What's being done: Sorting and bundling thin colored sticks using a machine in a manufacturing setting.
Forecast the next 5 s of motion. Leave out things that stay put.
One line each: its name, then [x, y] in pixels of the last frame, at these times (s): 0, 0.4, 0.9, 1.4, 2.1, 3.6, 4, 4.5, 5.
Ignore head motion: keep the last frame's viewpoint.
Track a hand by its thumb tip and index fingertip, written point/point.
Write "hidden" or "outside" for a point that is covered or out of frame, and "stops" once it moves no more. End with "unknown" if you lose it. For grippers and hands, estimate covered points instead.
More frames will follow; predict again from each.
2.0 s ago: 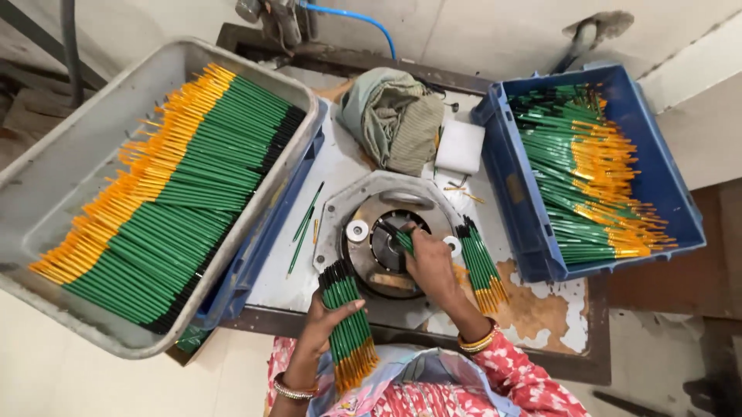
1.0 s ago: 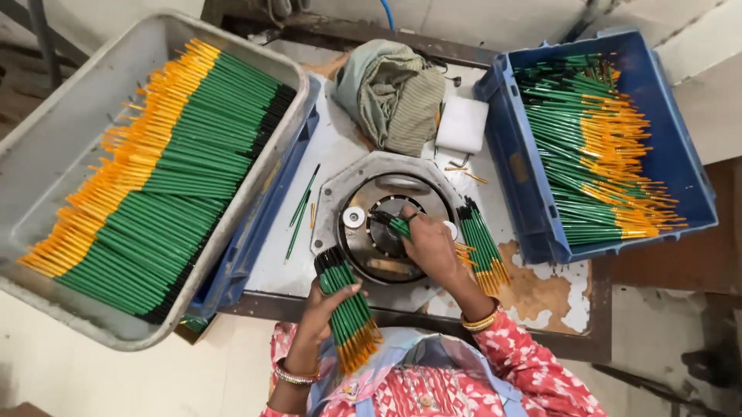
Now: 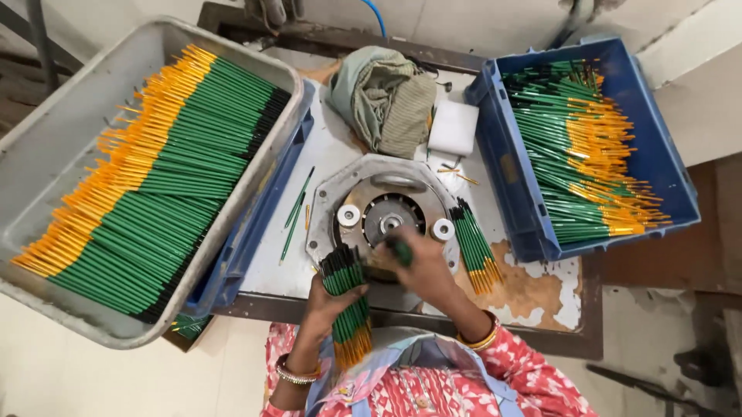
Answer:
bundle of green sticks with yellow tips: [347, 307] [357, 309] [330, 302] [341, 314] [360, 313] [323, 318] [341, 309] [380, 301] [342, 303]
small bunch of green sticks with yellow tips: [401, 250] [388, 281] [414, 234] [412, 248] [408, 268] [564, 197] hidden hidden hidden
left hand: [364, 287]/[356, 267] [375, 305]/[369, 268] [344, 279]/[336, 266] [351, 290]/[345, 269] [379, 305]/[369, 276] [327, 296]/[324, 286] [351, 293]/[343, 274] [400, 306]/[391, 272] [345, 277]/[341, 265]
right hand: [396, 246]/[402, 225] [377, 294]/[383, 274] [410, 242]/[408, 214] [395, 262]/[401, 244] [393, 251]/[388, 243] [562, 187]/[547, 170] [579, 185]/[567, 172] [400, 292]/[406, 279] [432, 219]/[428, 218]

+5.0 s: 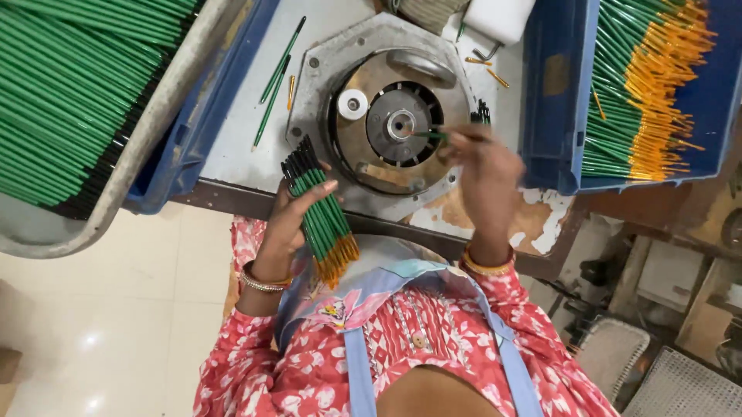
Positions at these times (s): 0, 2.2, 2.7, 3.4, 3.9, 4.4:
right hand: [458, 138]/[451, 135] [628, 124]/[623, 104] [603, 51]/outside [584, 57]/[605, 12] [550, 72]/[562, 60] [512, 70]/[548, 43]

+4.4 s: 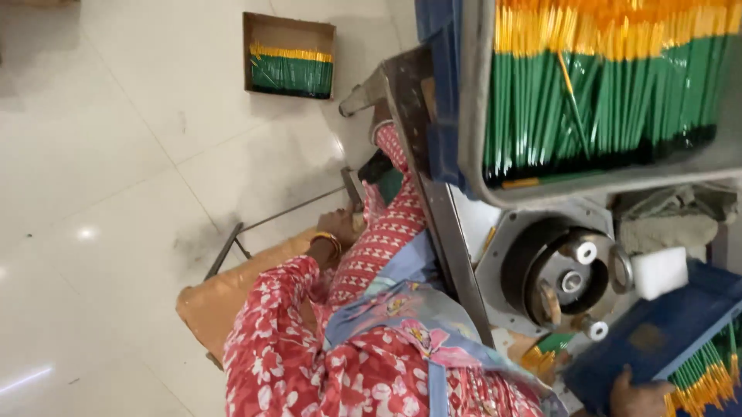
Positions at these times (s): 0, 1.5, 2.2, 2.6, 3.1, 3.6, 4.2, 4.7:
thick bundle of green sticks with yellow tips: hidden hidden hidden hidden hidden hidden [535, 68] [500, 33]
left hand: [369, 224]/[351, 205] [419, 210]/[417, 201] [352, 147]/[350, 145] [512, 114]/[543, 103] [491, 98]/[521, 90] [495, 99]/[520, 93] [534, 110]/[564, 110] [496, 84]/[528, 86]
right hand: [621, 369]/[664, 391] [613, 404]/outside [622, 402]/outside [619, 407]/outside [616, 410]/outside [610, 404]/outside [610, 406]/outside [601, 399]/outside

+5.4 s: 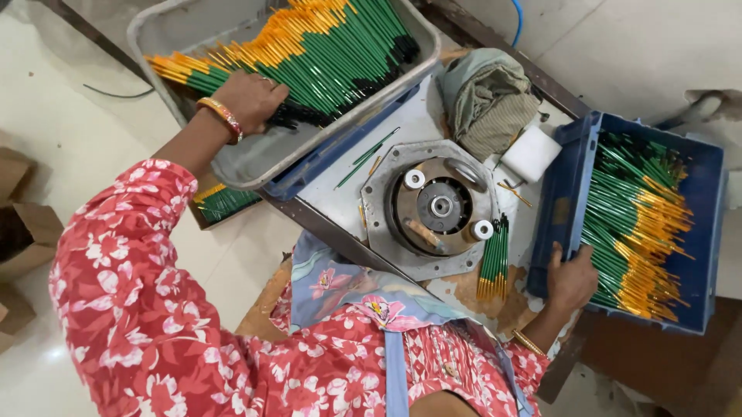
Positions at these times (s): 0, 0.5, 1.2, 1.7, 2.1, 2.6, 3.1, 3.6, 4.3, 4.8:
thick bundle of green sticks with yellow tips: [226, 86] [225, 77] [376, 161] [407, 273] [411, 264] [382, 253] [385, 254] [411, 257] [383, 248] [390, 253]
small bunch of green sticks with yellow tips: hidden hidden hidden hidden hidden [505, 229] [476, 217] [454, 247] [471, 215] [509, 233]
left hand: [262, 124]/[273, 99] [289, 91]/[291, 84] [389, 124]/[376, 98] [406, 265]/[415, 240] [430, 258]/[433, 234] [396, 234]/[397, 223] [399, 244]/[399, 226] [429, 261]/[432, 231] [397, 233]/[396, 222] [412, 246]/[410, 225]
right hand: [555, 243]/[579, 254] [559, 242]/[581, 255] [539, 216]/[569, 207] [408, 224]/[407, 216] [439, 246]/[451, 241] [511, 231]/[508, 228] [465, 218]/[465, 216] [448, 254]/[458, 246] [468, 219]/[473, 212] [479, 227]/[483, 219]

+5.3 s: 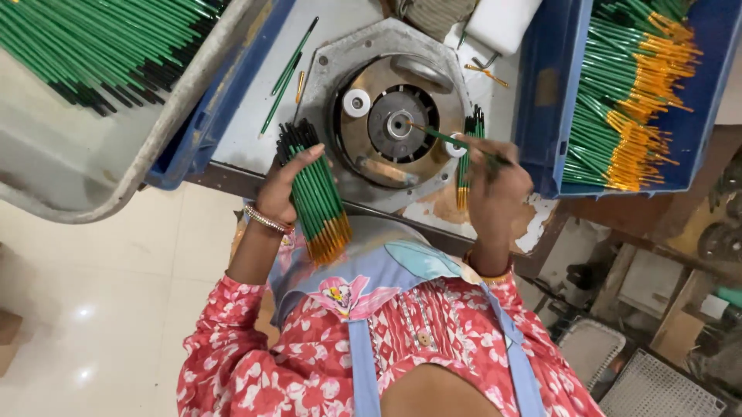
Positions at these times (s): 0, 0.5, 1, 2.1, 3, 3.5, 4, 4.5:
thick bundle of green sticks with yellow tips: [313, 192] [318, 191] [316, 184] [323, 179] [330, 202] [324, 199] [339, 203] [332, 194]
small bunch of green sticks with yellow tips: [461, 144] [411, 118] [472, 124] [416, 151] [444, 138] [413, 122] [415, 160] [419, 113]
left hand: [319, 153]/[320, 152] [332, 178]/[327, 163] [339, 171]/[331, 149] [349, 179]/[329, 139] [353, 189]/[345, 160] [335, 161]/[335, 154] [361, 183]/[355, 151] [346, 164]/[343, 151]
right hand: [459, 137]/[461, 132] [408, 131]/[409, 123] [452, 129]/[455, 126] [408, 151]/[414, 143] [412, 142]/[412, 131] [423, 139]/[424, 115] [399, 162]/[402, 143] [429, 131]/[432, 115]

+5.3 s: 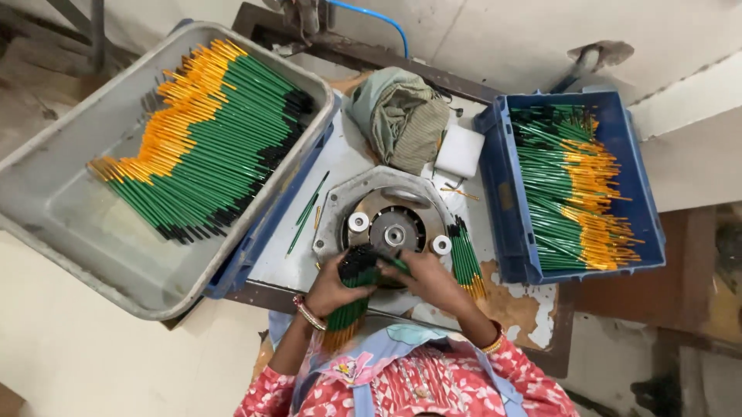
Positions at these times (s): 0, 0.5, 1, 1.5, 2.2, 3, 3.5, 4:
small bunch of green sticks with yellow tips: [394, 264] [401, 238] [399, 269] [401, 237] [403, 274] [406, 240] [411, 260] [401, 238]
left hand: [372, 291]/[371, 258] [347, 275]/[343, 263] [376, 287]/[375, 253] [351, 275]/[348, 263] [378, 293]/[380, 263] [364, 280]/[359, 263] [370, 285]/[365, 257] [355, 280]/[353, 265]
right hand: [393, 276]/[401, 266] [406, 242]/[404, 230] [392, 271]/[401, 260] [408, 245]/[408, 232] [397, 282]/[408, 271] [410, 250]/[412, 228] [400, 264]/[409, 256] [408, 247]/[407, 231]

